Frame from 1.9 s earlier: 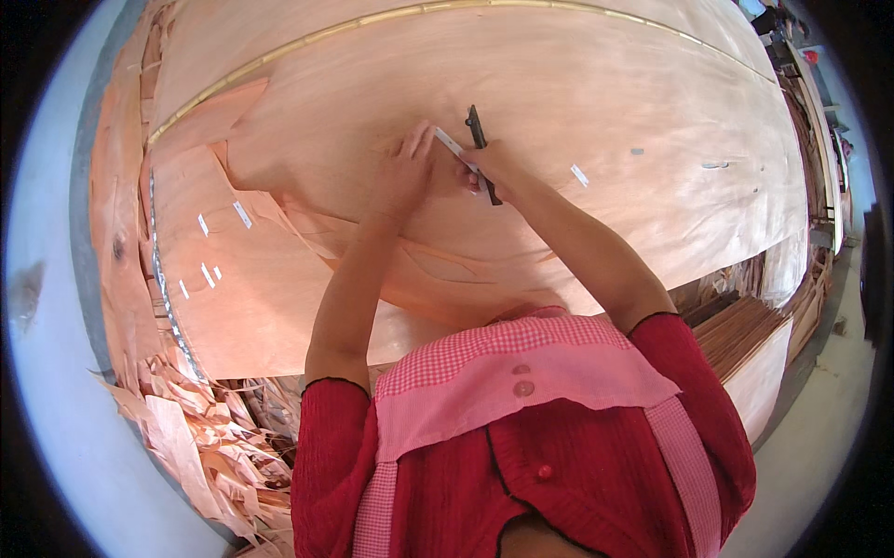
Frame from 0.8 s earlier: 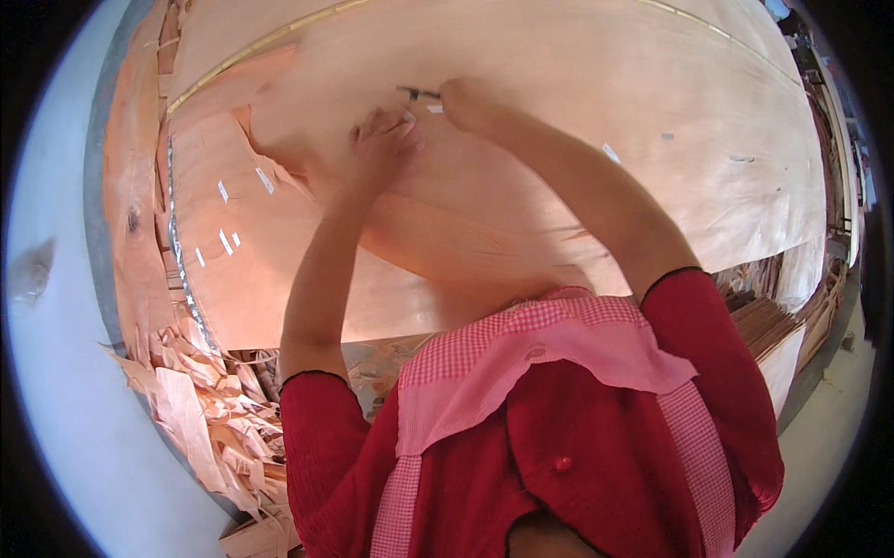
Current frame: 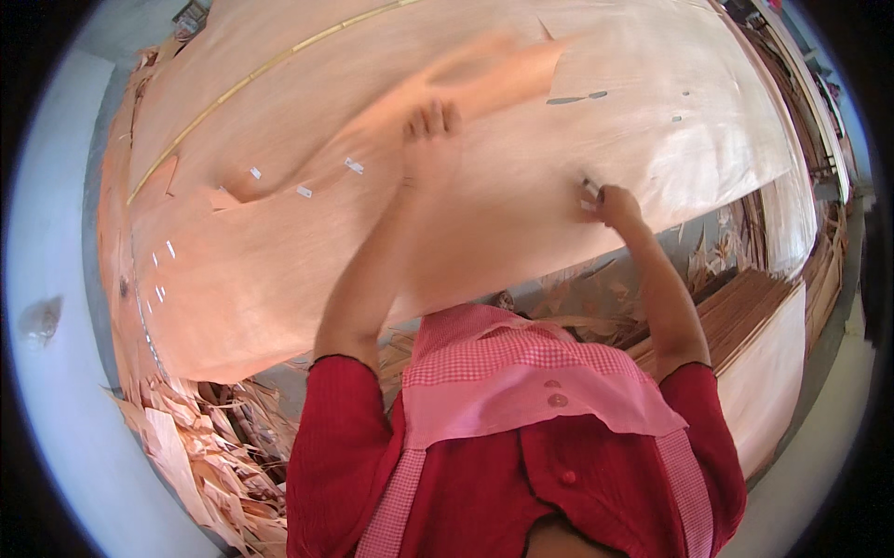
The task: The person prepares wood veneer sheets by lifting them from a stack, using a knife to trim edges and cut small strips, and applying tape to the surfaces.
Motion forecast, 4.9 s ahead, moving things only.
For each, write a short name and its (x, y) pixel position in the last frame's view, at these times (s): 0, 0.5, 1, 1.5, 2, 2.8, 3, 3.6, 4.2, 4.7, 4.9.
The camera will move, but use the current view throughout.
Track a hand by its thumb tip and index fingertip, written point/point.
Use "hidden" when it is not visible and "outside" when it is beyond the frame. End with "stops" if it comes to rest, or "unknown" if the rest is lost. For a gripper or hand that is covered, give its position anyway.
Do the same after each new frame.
black utility knife: (592, 190) (476, 113) (437, 131) (445, 126) (417, 130) (480, 117) (494, 163) (603, 203) (485, 99) (480, 118) (453, 105)
long ragged veneer strip: (412, 106) (425, 135) (410, 139) (435, 131) (432, 123) (445, 123) (451, 128) (464, 159) (440, 174) stops
white paper tape strip: (588, 205) (597, 214) (606, 223) (606, 223) (606, 223) (606, 223) (606, 223) (589, 220) (457, 99) (476, 131) (443, 126)
left hand: (445, 132)/(446, 110) (470, 161)/(474, 141) (412, 140)/(403, 128) (424, 134)/(410, 126) (429, 132)/(373, 126) (422, 133)/(397, 112) (426, 137)/(423, 122) (439, 153)/(421, 130) (450, 142)/(444, 124) (455, 147)/(459, 118) (439, 153)/(427, 121)
right hand: (597, 201)/(603, 202) (486, 125)/(489, 128) (451, 139)/(433, 122) (467, 117)/(438, 116) (428, 114)/(411, 122) (491, 116)/(488, 108) (505, 150)/(502, 147) (604, 208)/(611, 201) (476, 111)/(479, 119) (487, 128)/(489, 128) (450, 127)/(457, 129)

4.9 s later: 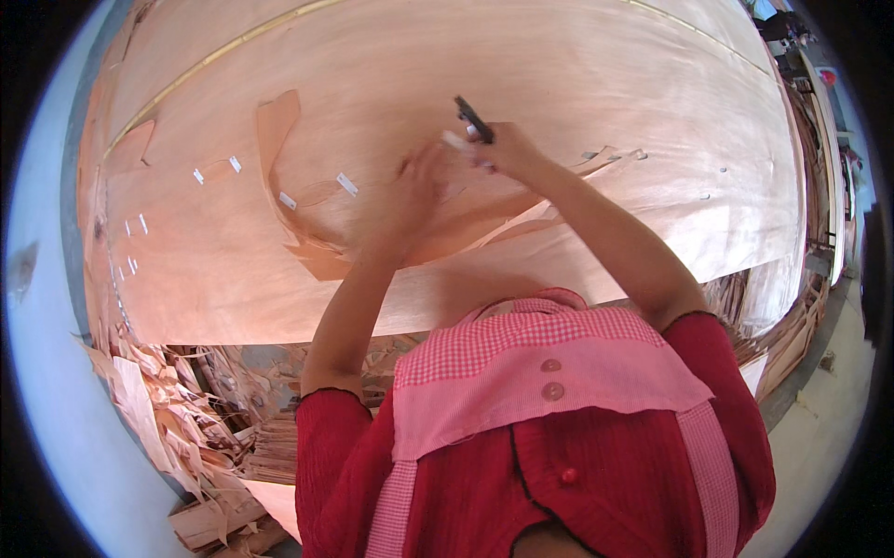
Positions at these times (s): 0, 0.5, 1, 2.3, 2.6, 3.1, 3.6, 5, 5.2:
black utility knife: (476, 123) (433, 131) (668, 250) (554, 157) (606, 169) (607, 142) (598, 139) (641, 182) (658, 239)
long ragged veneer strip: (436, 243) (436, 243) (575, 176) (568, 177) (595, 178) (598, 175) (598, 171) (615, 178) (616, 217)
white paper tape strip: (458, 142) (437, 141) (653, 254) (664, 272) stops
left hand: (446, 176)/(441, 140) (432, 183)/(427, 149) (523, 168)/(537, 148) (537, 160)/(532, 140) (565, 162)/(544, 137) (578, 162)/(528, 138) (574, 167)/(565, 146) (572, 161)/(574, 144) (583, 158)/(581, 141)
right hand: (466, 148)/(474, 152) (447, 148)/(454, 152) (654, 259)/(650, 259) (580, 172)/(567, 154) (626, 174)/(608, 161) (630, 138)/(610, 131) (615, 142)/(597, 134) (653, 177)/(647, 168) (663, 240)/(662, 235)

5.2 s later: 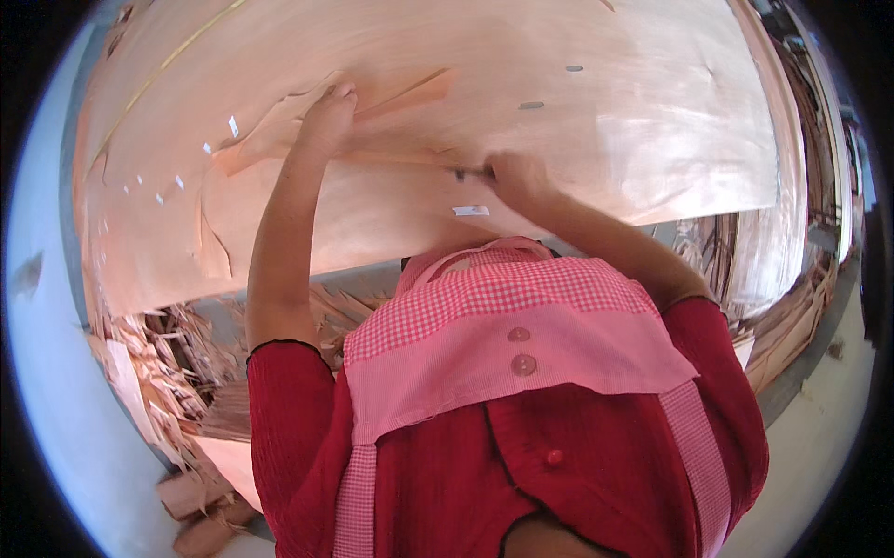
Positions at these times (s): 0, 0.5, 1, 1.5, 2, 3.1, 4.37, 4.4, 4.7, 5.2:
black utility knife: (478, 173) (480, 201) (472, 91) (471, 82) (475, 84) (498, 53) (270, 162) (254, 174) (169, 254) (115, 270)
long ragged veneer strip: (377, 153) (364, 141) (364, 141) (364, 141) (364, 141) (364, 141) (205, 310) (202, 323) (229, 360) hidden
white paper tape strip: (471, 211) (465, 207) (456, 71) (450, 71) (454, 72) (462, 72) hidden hidden hidden hidden
left hand: (353, 103)/(356, 88) (393, 100)/(406, 86) (404, 92)/(417, 80) (412, 81)/(438, 65) (415, 79)/(449, 64) (431, 103)/(458, 89) (204, 383)/(206, 386) (210, 387)/(208, 393) (224, 390)/(223, 382) (170, 376)/(176, 380)
right hand: (484, 172)/(488, 167) (481, 212)/(489, 214) (456, 84)/(454, 88) (456, 77)/(453, 91) (454, 110)/(466, 109) (478, 74)/(487, 81) (266, 180)/(267, 164) (252, 189)/(251, 175) (172, 268)/(173, 262) (115, 269)/(111, 266)

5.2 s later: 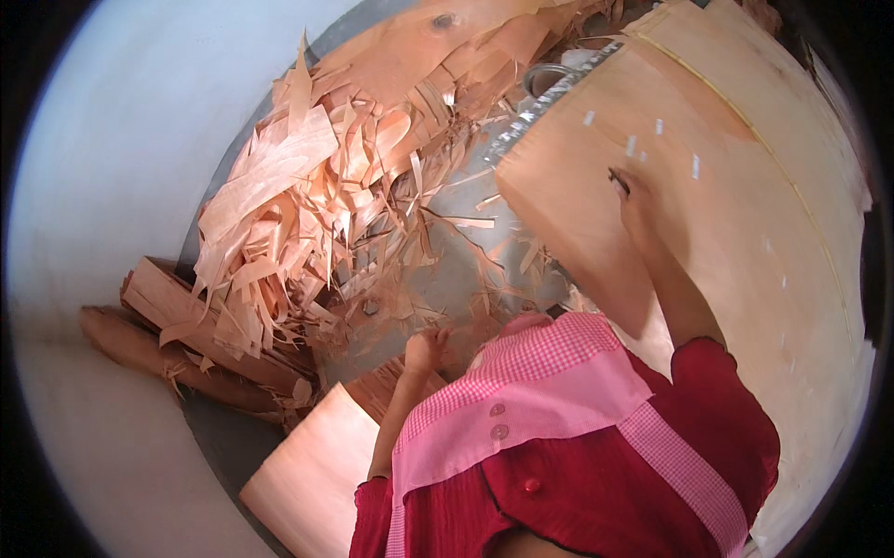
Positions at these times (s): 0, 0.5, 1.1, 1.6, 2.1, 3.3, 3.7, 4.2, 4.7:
black utility knife: (620, 183) (594, 137) (584, 127) (542, 52) (535, 92) (563, 56) (526, 97) (427, 305) (520, 459)
wide tapered veneer piece: (684, 86) (684, 86) (684, 86) (684, 86) (684, 86) (685, 93) (709, 147) (696, 165) (758, 157)
long white paper tape strip: hidden hidden hidden hidden (512, 103) (583, 5) (543, 84) (443, 301) (531, 443)
left hand: (447, 329)/(438, 337) (380, 186)/(383, 170) (577, 65)/(583, 63) (529, 49)/(532, 48) (538, 63)/(540, 67) (578, 26)/(583, 29) (662, 90)/(676, 91) (645, 120)/(652, 120) (713, 105)/(714, 100)
right hand: (625, 185)/(623, 169) (604, 140)/(603, 122) (588, 127)/(596, 114) (535, 49)/(552, 53) (523, 81)/(533, 91) (558, 51)/(576, 56) (522, 83)/(524, 89) (438, 292)/(437, 291) (527, 443)/(524, 436)

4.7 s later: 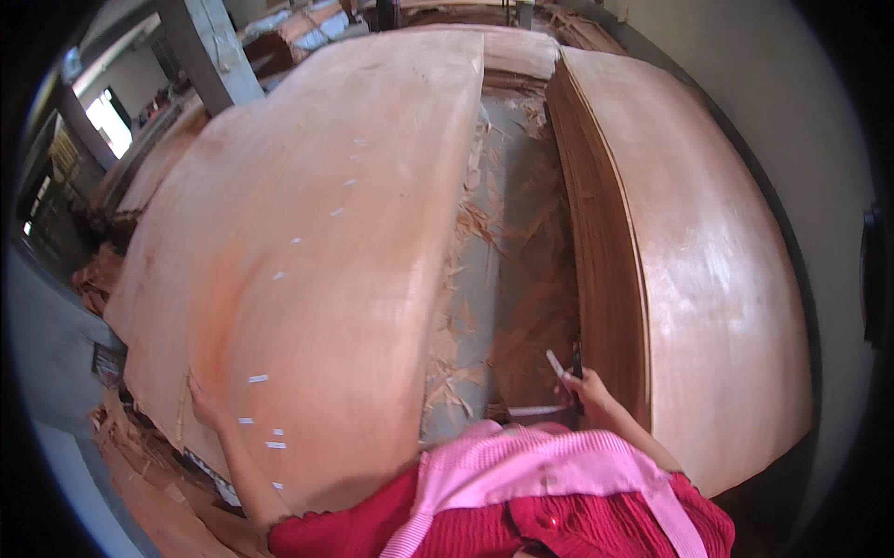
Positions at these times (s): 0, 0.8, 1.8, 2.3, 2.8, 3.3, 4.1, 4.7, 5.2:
black utility knife: (577, 368) (536, 105) (419, 57) (417, 75) (410, 81) (405, 80) (411, 67) (447, 63) (414, 63)
wide tapered veneer piece: (217, 318) (385, 41) (418, 76) (418, 81) (415, 89) (412, 83) (415, 88) (425, 76) (421, 79)
long white paper tape strip: (559, 371) (530, 113) (430, 55) (431, 52) (431, 52) (431, 52) (431, 52) (431, 52) (413, 60)
left hand: (201, 384)/(196, 381) (377, 83)/(377, 71) (404, 86)/(404, 88) (400, 90)/(395, 89) (408, 90)/(398, 90) (408, 82)/(397, 84) (406, 84)/(397, 83) (421, 78)/(409, 79) (413, 80)/(409, 80)
right hand: (561, 376)/(558, 384) (528, 108)/(527, 111) (421, 56)/(419, 56) (417, 74)/(416, 77) (411, 76)/(408, 82) (404, 75)/(402, 79) (415, 67)/(410, 67) (439, 62)/(438, 64) (418, 63)/(418, 63)

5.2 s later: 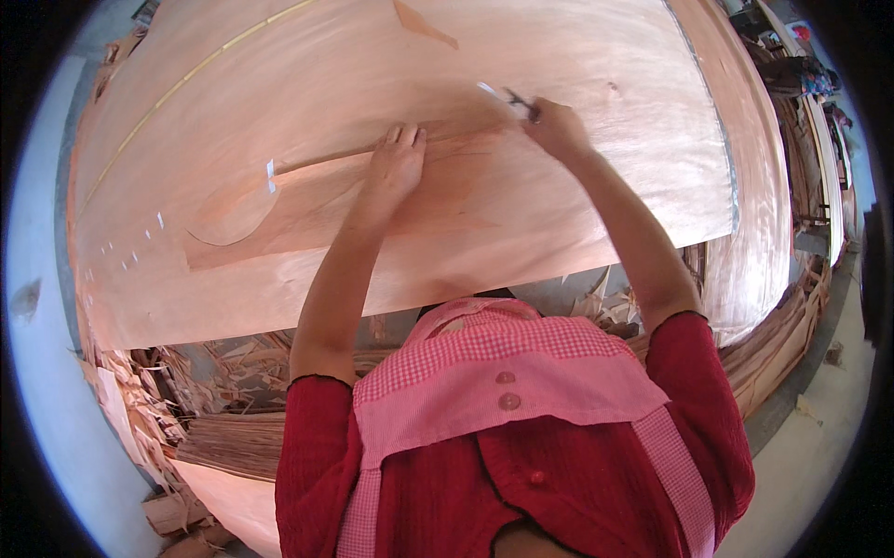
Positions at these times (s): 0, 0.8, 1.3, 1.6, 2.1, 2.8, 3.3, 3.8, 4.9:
black utility knife: (524, 106) (489, 120) (415, 130) (415, 127) (543, 82) (433, 254) (367, 203) (426, 164) (423, 189)
wide tapered veneer piece: (349, 198) (349, 198) (349, 198) (349, 198) (340, 199) (346, 233) (332, 227) (329, 226) (342, 232)
long white paper tape strip: (510, 106) (470, 138) (431, 172) (431, 178) (580, 152) (564, 152) stops
left hand: (418, 148)/(423, 131) (440, 151)/(453, 125) (411, 178)/(411, 152) (408, 168)/(395, 139) (347, 198)/(344, 167) (339, 214)/(338, 207) (329, 204)/(317, 189) (358, 196)/(329, 181) (356, 194)/(298, 191)
right hand: (523, 117)/(533, 115) (490, 144)/(496, 144) (397, 142)/(405, 148) (400, 145)/(405, 149) (540, 106)/(541, 105) (436, 260)/(436, 252) (377, 208)/(370, 191) (447, 155)/(419, 159) (423, 194)/(423, 186)

